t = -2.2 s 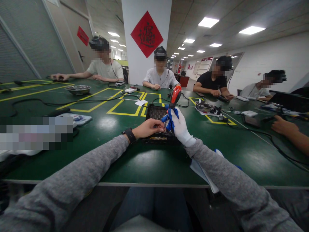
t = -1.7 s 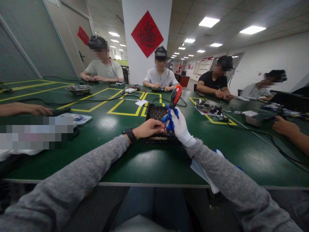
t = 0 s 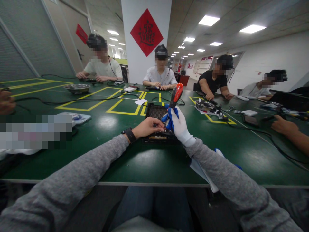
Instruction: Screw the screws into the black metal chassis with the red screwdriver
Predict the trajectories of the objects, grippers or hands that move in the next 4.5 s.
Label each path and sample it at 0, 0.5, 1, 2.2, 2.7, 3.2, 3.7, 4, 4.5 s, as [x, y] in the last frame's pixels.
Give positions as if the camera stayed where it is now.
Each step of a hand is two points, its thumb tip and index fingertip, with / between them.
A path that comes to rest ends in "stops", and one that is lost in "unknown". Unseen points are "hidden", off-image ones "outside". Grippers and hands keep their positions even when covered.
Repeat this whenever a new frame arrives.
red and black screwdriver: [173, 103] [173, 102] [173, 103] [173, 103] [172, 103] [171, 104] [171, 103] [171, 103] [181, 108]
left hand: [165, 131]/[164, 130] [165, 131]/[163, 129] [164, 130]/[164, 129] [164, 128]/[164, 128] [164, 129]/[164, 130] [164, 129]/[164, 130] [164, 129]/[164, 130] [165, 130]/[163, 129] [157, 118]/[153, 117]
right hand: [172, 109]/[167, 107] [170, 109]/[167, 107] [172, 109]/[169, 107] [171, 110]/[167, 106] [171, 110]/[167, 106] [170, 110]/[167, 107] [171, 110]/[167, 106] [170, 110]/[167, 106] [175, 110]/[174, 107]

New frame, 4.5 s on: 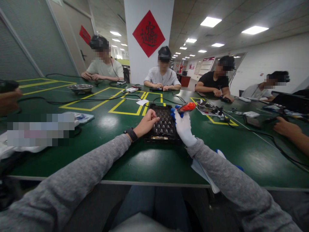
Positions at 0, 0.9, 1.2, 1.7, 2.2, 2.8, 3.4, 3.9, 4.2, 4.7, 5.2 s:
red and black screwdriver: [183, 109] [183, 109] [185, 108] [186, 108] [183, 108] [177, 111] [189, 107] [181, 108] [181, 108] [180, 108] [183, 107]
left hand: [159, 119]/[155, 118] [160, 124]/[159, 118] [160, 125]/[161, 120] [159, 124]/[160, 122] [158, 123]/[161, 123] [158, 122]/[161, 123] [162, 117]/[163, 124] [167, 123]/[168, 133] [166, 124]/[167, 135] [167, 125]/[167, 135] [170, 132]/[168, 130]
right hand: [177, 111]/[177, 108] [178, 109]/[176, 109] [180, 110]/[177, 108] [181, 110]/[178, 108] [176, 111]/[174, 108] [167, 118]/[166, 112] [182, 111]/[180, 108] [177, 111]/[175, 113] [178, 111]/[175, 113] [177, 111]/[174, 114] [179, 110]/[176, 110]

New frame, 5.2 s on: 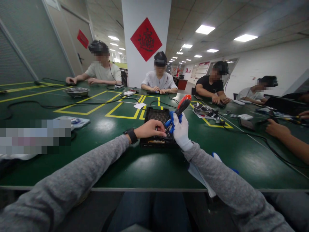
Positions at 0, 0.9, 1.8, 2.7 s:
red and black screwdriver: [179, 111] [176, 110] [174, 110] [172, 108]

